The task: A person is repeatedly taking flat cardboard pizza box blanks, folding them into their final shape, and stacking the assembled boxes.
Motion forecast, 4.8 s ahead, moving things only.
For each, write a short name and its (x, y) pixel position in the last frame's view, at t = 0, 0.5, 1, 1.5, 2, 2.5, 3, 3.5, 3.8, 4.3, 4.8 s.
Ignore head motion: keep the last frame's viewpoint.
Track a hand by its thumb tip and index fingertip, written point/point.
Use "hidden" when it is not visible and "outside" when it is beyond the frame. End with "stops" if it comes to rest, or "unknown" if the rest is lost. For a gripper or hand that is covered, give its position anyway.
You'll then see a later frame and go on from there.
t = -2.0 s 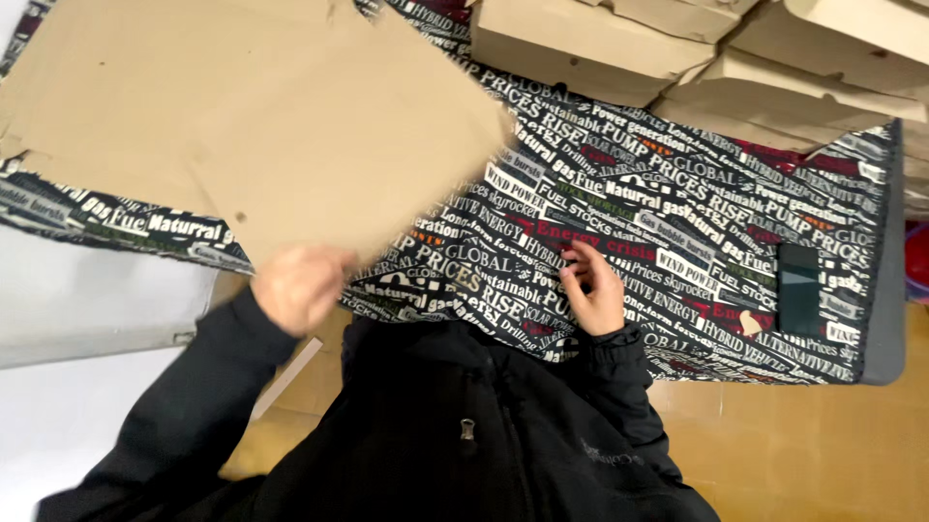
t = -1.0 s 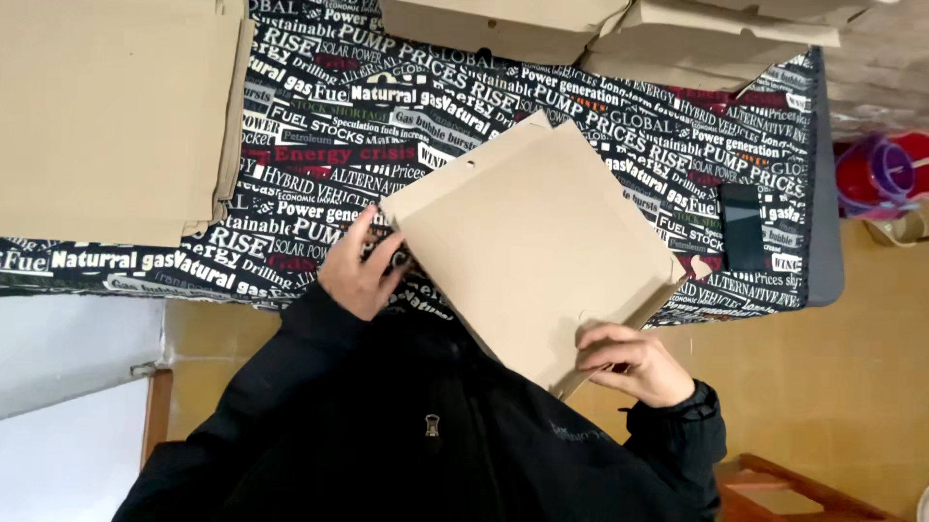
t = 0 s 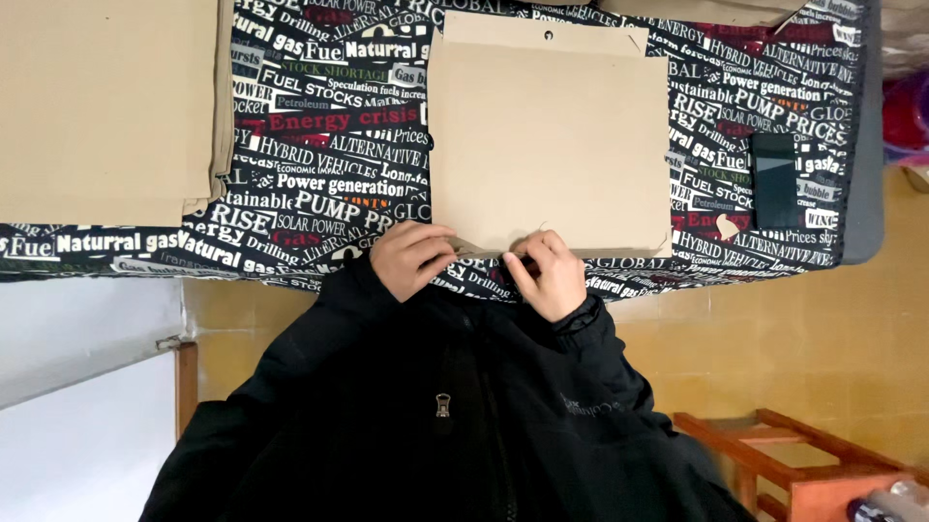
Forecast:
brown cardboard pizza box blank: (550, 139) (541, 142) (466, 124) (465, 130) (535, 167) (614, 141) (642, 148) stops
brown cardboard pizza box blank: (94, 101) (94, 101) (94, 101) (94, 101) (94, 101) (5, 147) (45, 226) (258, 208) (305, 182) (279, 149) (326, 190)
left hand: (454, 254)/(449, 253) (454, 256)/(454, 245) (378, 238)/(370, 237) (343, 231)/(341, 232) (328, 154)/(308, 123) (182, 136)/(184, 156) (343, 223)/(342, 216) (384, 314)/(390, 301) (210, 248)/(193, 285) (251, 242)/(230, 216) (261, 214)/(259, 209)
right hand: (504, 255)/(516, 255) (493, 262)/(496, 252) (592, 259)/(604, 239) (580, 231)/(580, 199) (575, 278)/(579, 271) (568, 256)/(591, 230) (440, 242)/(440, 207) (483, 192)/(511, 160) (480, 209)/(511, 172) (448, 265)/(476, 208) (563, 138)/(566, 58)

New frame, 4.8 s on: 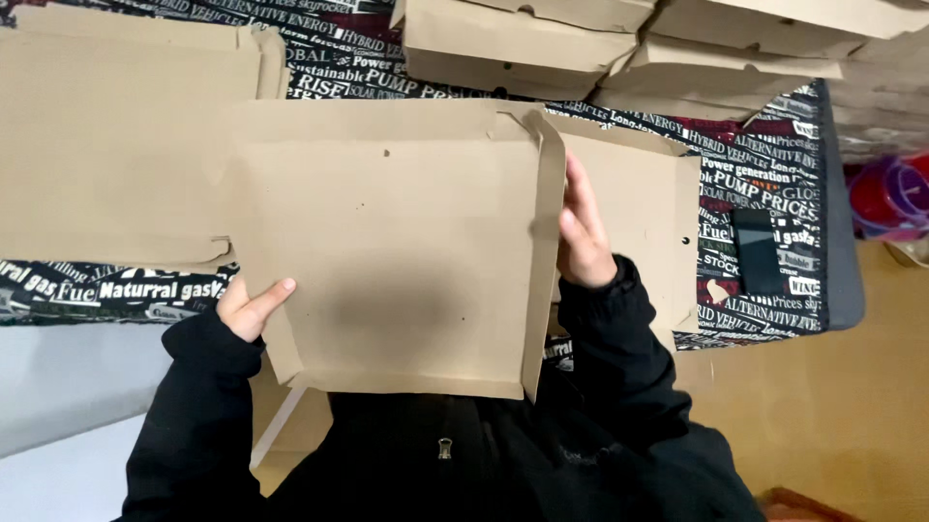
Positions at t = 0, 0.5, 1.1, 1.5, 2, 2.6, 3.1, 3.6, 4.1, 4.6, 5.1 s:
brown cardboard pizza box blank: (639, 218) (639, 218) (639, 218) (639, 218) (639, 218) (639, 218) (639, 218) (580, 223) (560, 226) (559, 213) (561, 221)
brown cardboard pizza box blank: (395, 249) (415, 241) (415, 244) (421, 247) (431, 252) (474, 193) (776, 222) (894, 277) (907, 289) (848, 260) (614, 220)
left hand: (299, 270)/(298, 265) (316, 272)/(314, 267) (316, 269)/(311, 265) (321, 268)/(315, 272) (310, 274)/(315, 241) (325, 201)/(324, 165) (467, 260)/(474, 206) (503, 296)/(492, 296) (491, 289)/(483, 286) (494, 283)/(486, 281) (485, 283)/(486, 258)
right hand: (569, 213)/(570, 151) (596, 152)/(576, 124) (601, 143)/(564, 117) (596, 143)/(550, 133) (592, 147)/(576, 146) (603, 266)/(589, 234) (836, 322)/(922, 296) outside (878, 371)/outside (762, 338)/(848, 357) (550, 309)/(556, 292)

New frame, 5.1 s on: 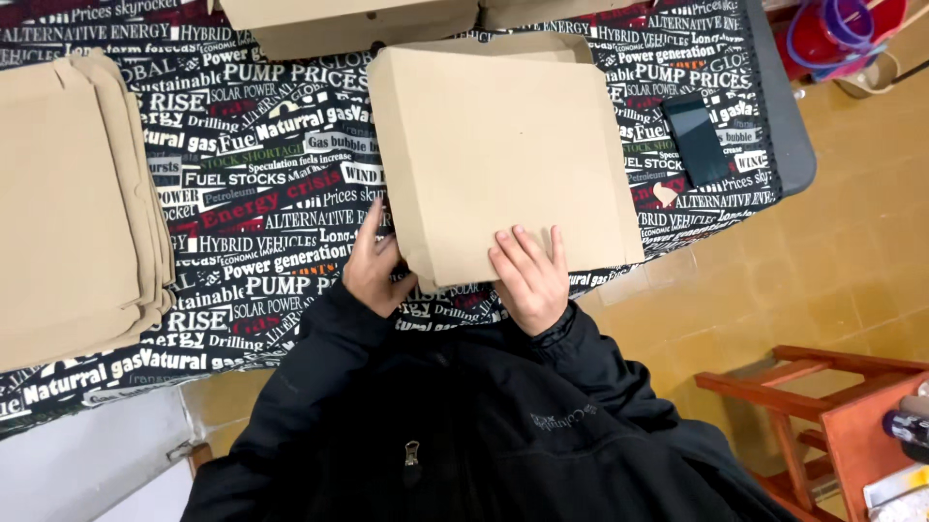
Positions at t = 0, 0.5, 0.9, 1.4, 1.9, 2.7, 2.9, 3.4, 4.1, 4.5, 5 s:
brown cardboard pizza box blank: (505, 162) (514, 161) (518, 155) (515, 131) (515, 144) outside outside outside outside outside outside
left hand: (422, 257)/(413, 232) (434, 292)/(380, 210) (447, 271)/(434, 204) (469, 251)/(430, 170) (467, 270)/(425, 190) (200, 46)/outside outside outside outside outside outside
right hand: (491, 266)/(488, 248) (483, 269)/(470, 249) (611, 211)/(659, 176) (609, 186)/(622, 156) (616, 197)/(630, 168) outside outside outside outside outside outside

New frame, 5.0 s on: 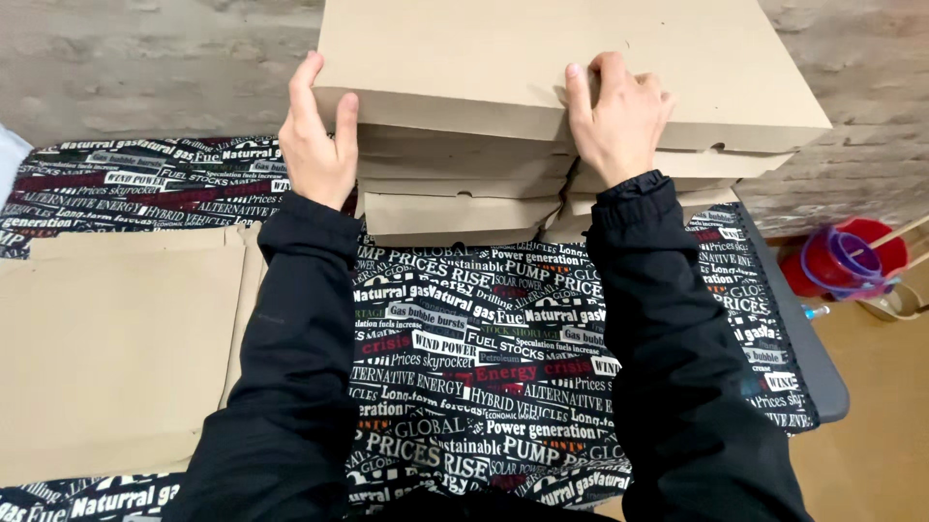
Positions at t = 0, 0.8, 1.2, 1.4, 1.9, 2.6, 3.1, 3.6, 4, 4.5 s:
brown cardboard pizza box blank: (472, 51) (461, 106) (461, 106) (461, 106) hidden hidden hidden hidden hidden hidden
brown cardboard pizza box blank: (113, 355) (113, 355) (80, 349) (81, 345) (88, 366) (442, 368) (474, 373) (479, 360) (477, 360) (483, 354)
left hand: (346, 95)/(314, 60) (344, 122)/(296, 65) (229, 369)/(202, 355) (229, 381)/(207, 370) (155, 454)/(166, 440) (452, 518)/(463, 499) (387, 521)/(405, 506) outside/(421, 521) (425, 503)/(422, 504) (444, 499)/(437, 485)
right hand: (574, 69)/(592, 79) (552, 103)/(585, 48) (537, 286)/(541, 247) (523, 347)/(525, 317) (516, 420)/(516, 388) (595, 405)/(587, 389) (622, 451)/(637, 429) (522, 471)/(517, 461) (518, 467)/(514, 462) (512, 473)/(510, 467)

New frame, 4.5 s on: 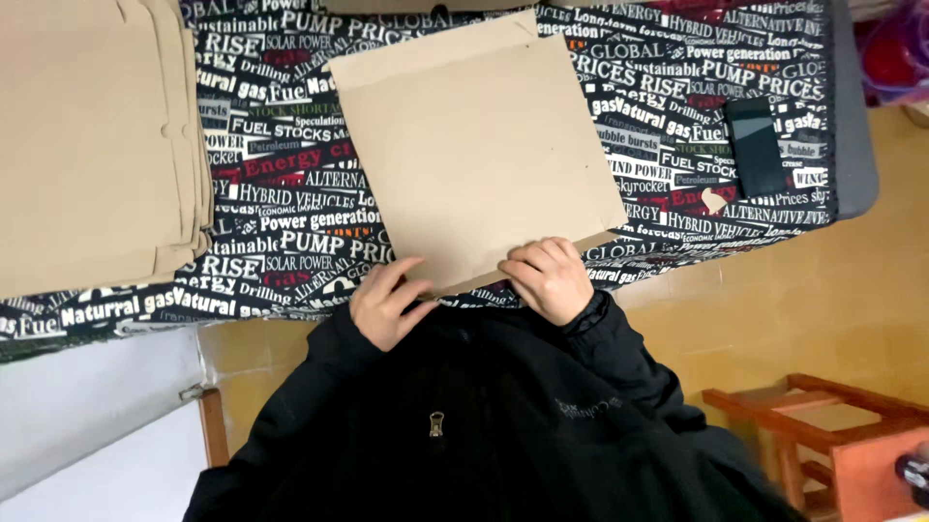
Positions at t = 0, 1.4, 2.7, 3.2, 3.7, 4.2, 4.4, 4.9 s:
brown cardboard pizza box blank: (476, 157) (468, 158) (429, 116) (426, 119) (449, 144) (482, 124) stops
brown cardboard pizza box blank: (80, 145) (80, 145) (80, 145) outside outside (252, 233) (286, 214) (259, 188)
left hand: (435, 297)/(428, 284) (401, 316)/(391, 258) (268, 57)/(253, 23) (182, 200)/(142, 189) (110, 228)/(121, 196) (123, 378)/(159, 343) (155, 365)/(211, 346) (262, 335)/(254, 298)
right hand: (505, 271)/(504, 266) (586, 207)/(592, 183) (516, 222)/(522, 210) (525, 223)/(525, 207) (541, 263)/(537, 249) (546, 246)/(551, 177) (523, 266)/(532, 168) (436, 247)/(436, 224)

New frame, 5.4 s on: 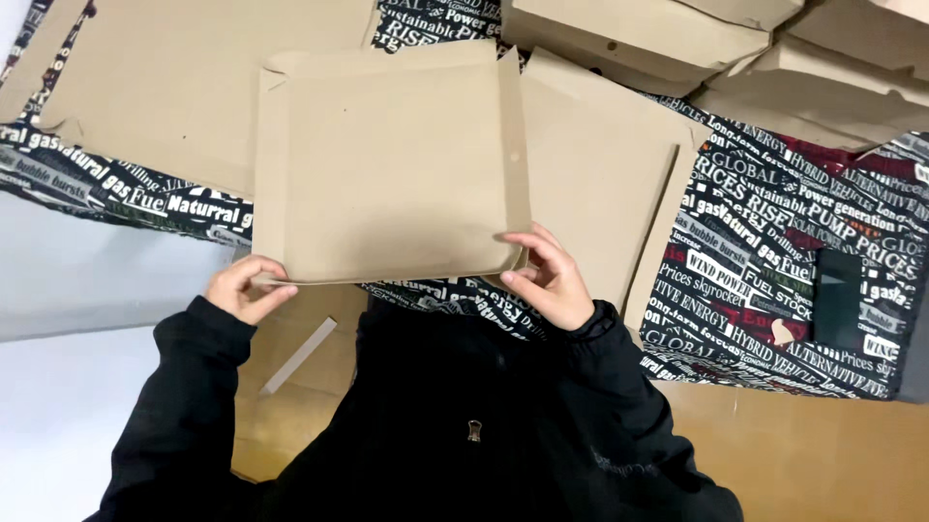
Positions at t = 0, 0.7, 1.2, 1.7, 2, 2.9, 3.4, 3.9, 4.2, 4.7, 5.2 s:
brown cardboard pizza box blank: (392, 167) (362, 217) (359, 226) (370, 230) (371, 229) (466, 215) (669, 210) (696, 221) (708, 250) (729, 249) (742, 256)
left hand: (298, 291)/(288, 281) (159, 230)/(186, 210) (132, 86)/(183, 66) (190, 101)/(209, 76) (171, 103)/(209, 74) (288, 126)/(278, 137) (495, 74)/(506, 54) (714, 156)/(756, 106) (909, 203)/(870, 214) (882, 228)/(839, 223) (835, 237)/(824, 236)
right hand: (502, 277)/(504, 239) (548, 306)/(561, 311) (552, 330)/(566, 333) (544, 333)/(556, 333) (548, 332)/(561, 329) (606, 307)/(638, 257) (764, 348)/(784, 313) (811, 280)/(850, 248) (851, 274)/(860, 236) (850, 273)/(842, 217) (845, 282)/(834, 219)

